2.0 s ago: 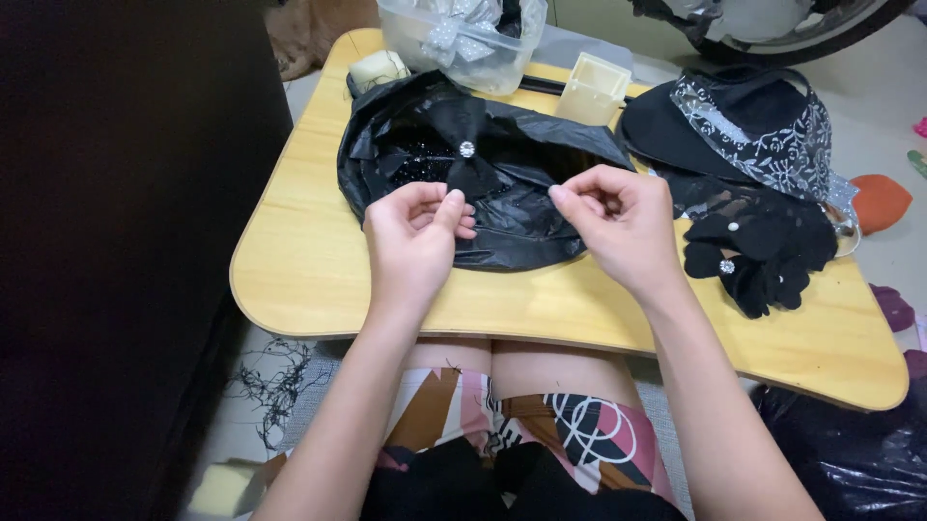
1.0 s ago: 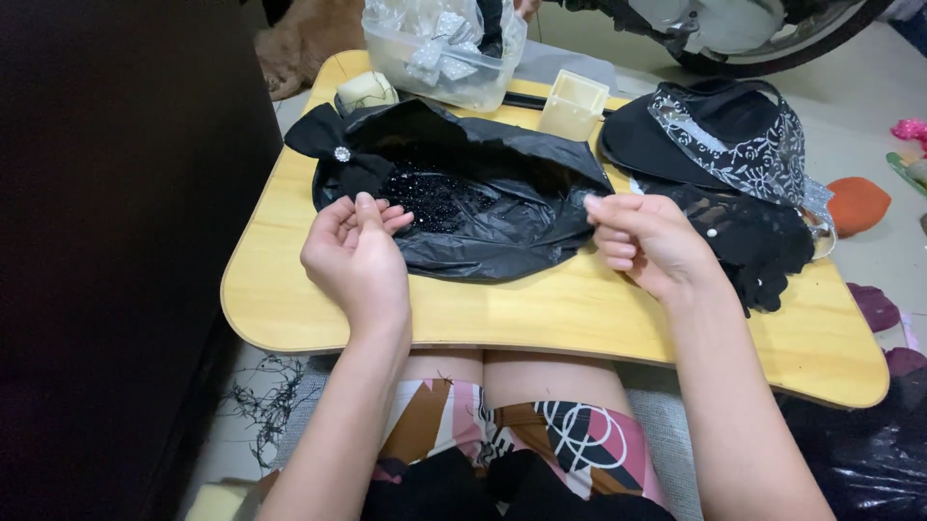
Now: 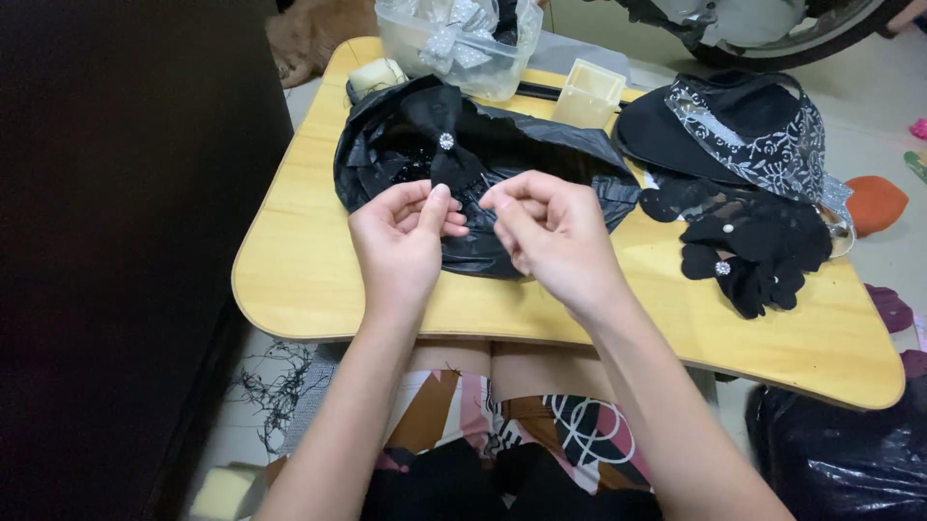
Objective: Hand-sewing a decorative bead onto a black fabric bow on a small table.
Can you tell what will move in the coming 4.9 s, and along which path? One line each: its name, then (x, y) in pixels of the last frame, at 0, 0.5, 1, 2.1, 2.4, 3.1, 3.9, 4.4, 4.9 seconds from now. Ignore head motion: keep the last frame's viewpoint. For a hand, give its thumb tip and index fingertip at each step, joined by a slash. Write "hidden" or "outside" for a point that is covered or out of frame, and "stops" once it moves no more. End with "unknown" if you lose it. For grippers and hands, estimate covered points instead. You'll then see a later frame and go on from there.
black fabric bow with rhinestone: (446, 140) (446, 139) (448, 140) (452, 140) (460, 143) (469, 150) (465, 151) (471, 149) (474, 150)
sewing needle with black thread: (485, 182) (463, 190) (460, 196) (462, 196) (467, 198) (472, 204) (470, 200) hidden hidden
left hand: (440, 188)/(443, 188) (443, 187)/(444, 184) (444, 190)/(442, 186) (446, 191)/(446, 188) (452, 192)/(450, 190) (463, 199)/(459, 195) (454, 197)/(451, 192) (462, 198)/(459, 193) (477, 204)/(481, 199)
right hand: (497, 193)/(484, 201) (478, 206)/(464, 208) (474, 209)/(458, 215) (473, 207)/(460, 214) (479, 204)/(463, 210) (488, 212)/(469, 217) (477, 215)/(465, 215) (461, 208)/(490, 201) (482, 196)/(491, 188)

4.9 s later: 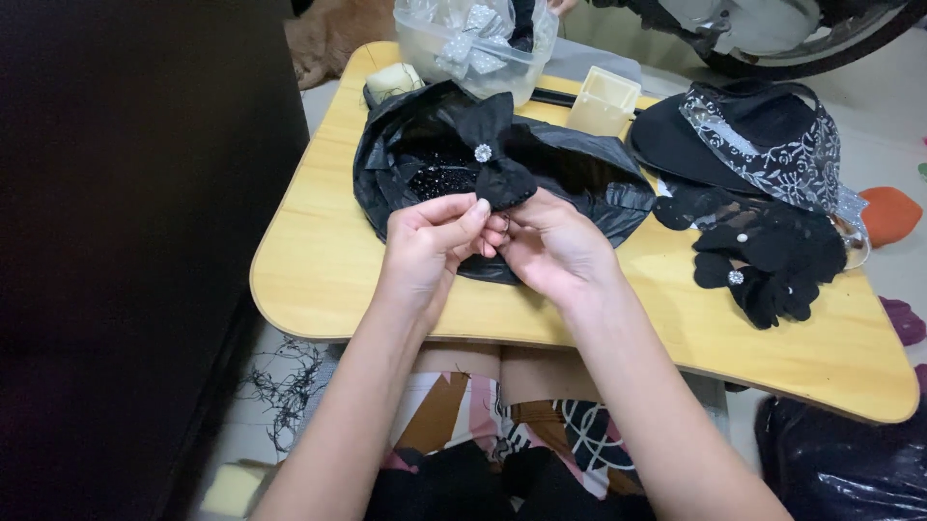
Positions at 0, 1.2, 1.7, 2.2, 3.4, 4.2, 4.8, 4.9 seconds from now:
black fabric bow with rhinestone: (484, 152) (453, 129) (451, 168) (474, 225) (488, 204) stops
sewing needle with black thread: hidden (497, 168) (506, 177) (525, 179) (526, 187) (530, 203) stops
left hand: (486, 206)/(490, 201) (453, 178)/(461, 181) (483, 200)/(480, 187) (499, 204)/(495, 184) (518, 208)/(514, 217) (523, 216)/(515, 222) stops
right hand: (491, 197)/(500, 190) (507, 185)/(509, 168) (502, 180)/(504, 184) (522, 182)/(523, 189) (521, 185)/(522, 194) (526, 197)/(528, 198) stops

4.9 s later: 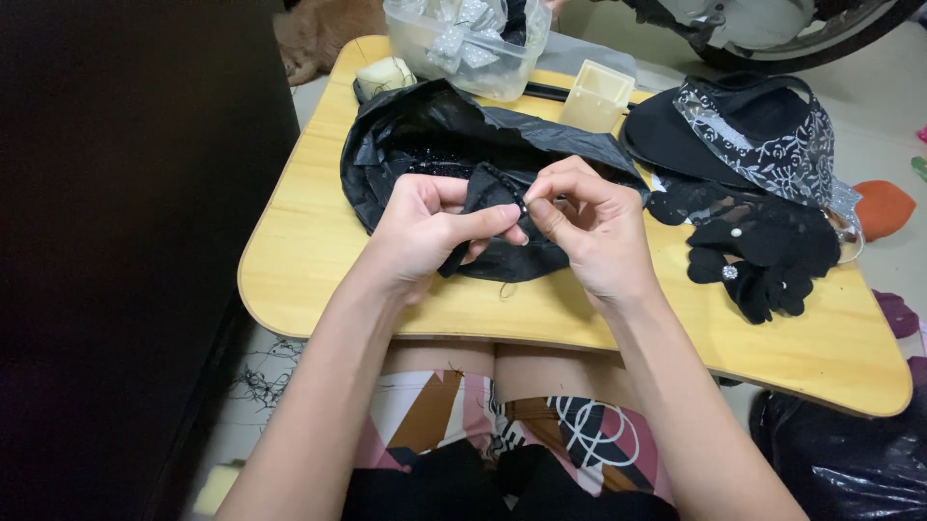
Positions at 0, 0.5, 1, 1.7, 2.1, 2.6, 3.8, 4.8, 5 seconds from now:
black fabric bow with rhinestone: (479, 205) (484, 210) (495, 216) (497, 220) (485, 212) (479, 196) (429, 158) hidden hidden
sewing needle with black thread: (524, 201) (529, 207) hidden hidden (528, 218) (504, 192) hidden (476, 204) (476, 216)
left hand: (515, 216)/(508, 221) (521, 216)/(515, 224) (529, 220)/(524, 229) (531, 225)/(527, 234) (517, 213)/(515, 222) (511, 210)/(506, 216) (431, 154)/(429, 151) (448, 182)/(465, 205) (454, 187)/(464, 213)
right hand: (523, 197)/(525, 198) (522, 201)/(527, 207) (533, 214)/(536, 210) (540, 226)/(550, 224) (538, 214)/(535, 220) (501, 202)/(510, 190) (630, 163)/(608, 168) (487, 213)/(487, 202) (488, 223)/(484, 211)

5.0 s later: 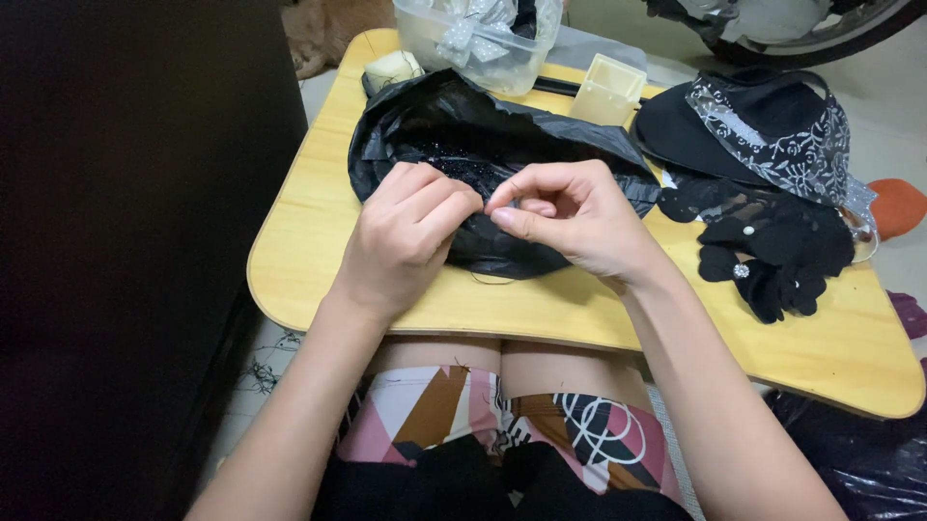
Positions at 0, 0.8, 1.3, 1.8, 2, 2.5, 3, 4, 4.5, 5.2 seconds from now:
black fabric bow with rhinestone: hidden hidden hidden hidden (472, 213) (384, 181) (430, 193) (443, 198) (444, 197) (472, 203)
sewing needle with black thread: (485, 211) (507, 213) (500, 211) (581, 160) (589, 150) (645, 149) (522, 191) (484, 216) (481, 210) (494, 200)
left hand: (464, 182)/(474, 209) (478, 195)/(476, 229) (473, 194)/(473, 228) (477, 198)/(478, 228) (465, 204)/(476, 203) (403, 176)/(396, 173) (449, 203)/(448, 206) (463, 209)/(460, 219) (462, 209)/(459, 217) (489, 219)/(484, 231)
right hand: (497, 219)/(493, 207) (506, 208)/(503, 220) (509, 212)/(505, 213) (565, 165)/(566, 184) (572, 155)/(555, 161) (650, 149)/(639, 156) (533, 191)/(528, 188) (510, 228)/(495, 221) (501, 222)/(490, 214) (487, 212)/(502, 187)

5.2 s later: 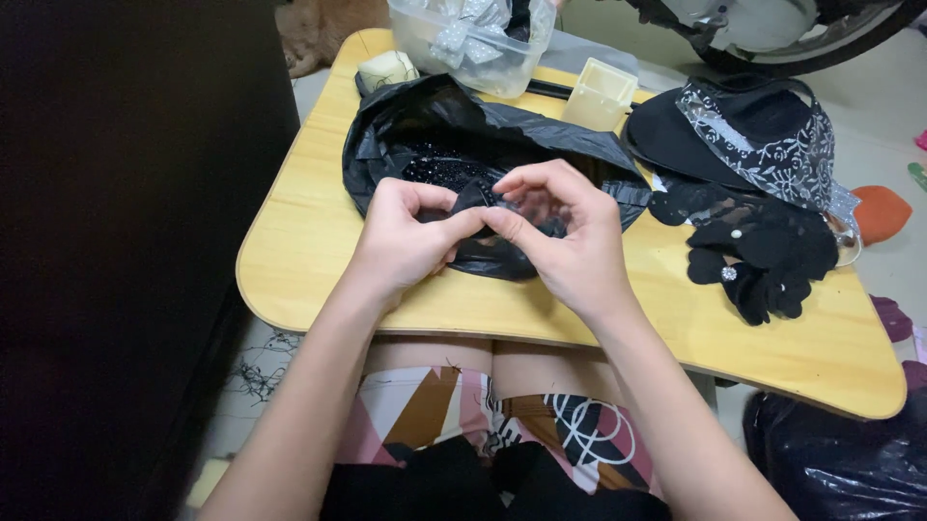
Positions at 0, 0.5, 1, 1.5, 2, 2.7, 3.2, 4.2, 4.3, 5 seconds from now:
black fabric bow with rhinestone: (466, 203) (466, 209) (513, 243) (500, 179) (483, 169) (493, 177) (477, 155) (582, 213) (598, 215) (578, 213)
sewing needle with black thread: (488, 200) (493, 194) hidden hidden hidden hidden hidden (646, 155) (649, 148) (462, 165)
black plastic bag of beads: (492, 175) (492, 175) (492, 175) (492, 175) (492, 175) (492, 175) (492, 175) (492, 175) (492, 175) (470, 186)
left hand: (483, 218)/(478, 230) (489, 218)/(495, 210) (503, 260)/(507, 254) (501, 175)/(490, 176) (469, 196)/(474, 194) (476, 199)/(481, 211) (470, 204)/(462, 204) (549, 251)/(544, 243) (573, 244)/(555, 232) (403, 170)/(430, 144)
right hand: (482, 211)/(496, 187) (503, 198)/(498, 204) (572, 130)/(573, 134) (528, 178)/(530, 183) (548, 169)/(556, 171) (504, 202)/(506, 210) (579, 154)/(570, 160) (663, 161)/(652, 159) (661, 164)/(644, 164) (466, 175)/(460, 187)

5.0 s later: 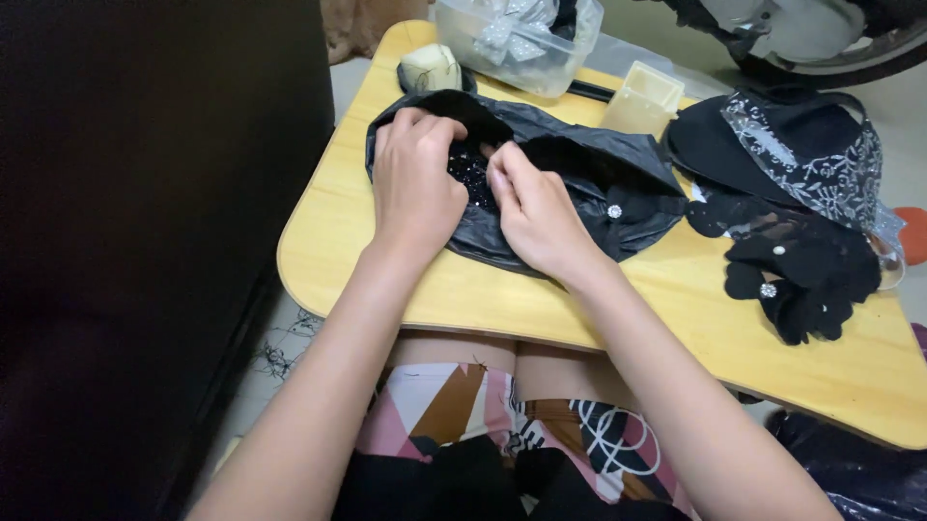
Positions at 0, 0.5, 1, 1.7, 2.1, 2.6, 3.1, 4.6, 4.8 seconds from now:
sewing needle with black thread: (492, 162) (516, 221) (565, 194) (511, 188) (532, 191) (533, 192) (552, 178) (527, 185) (521, 195)
black plastic bag of beads: (517, 182) (513, 188) (517, 190) (523, 186) (512, 190) (522, 187) (507, 193) (519, 203) (519, 207)
left hand: (432, 164)/(462, 139) (426, 176)/(454, 160) (490, 208)/(497, 206) (459, 199)/(478, 176) (457, 198)/(478, 206) (456, 192)/(511, 141) (453, 148)/(452, 106) (509, 221)/(495, 149) (477, 188)/(490, 148)
right hand: (496, 172)/(489, 183) (520, 226)/(514, 244) (573, 196)/(559, 205) (518, 198)/(510, 207) (540, 193)/(524, 204) (547, 190)/(535, 204) (552, 194)/(549, 194) (537, 186)/(531, 187) (537, 204)/(527, 211)

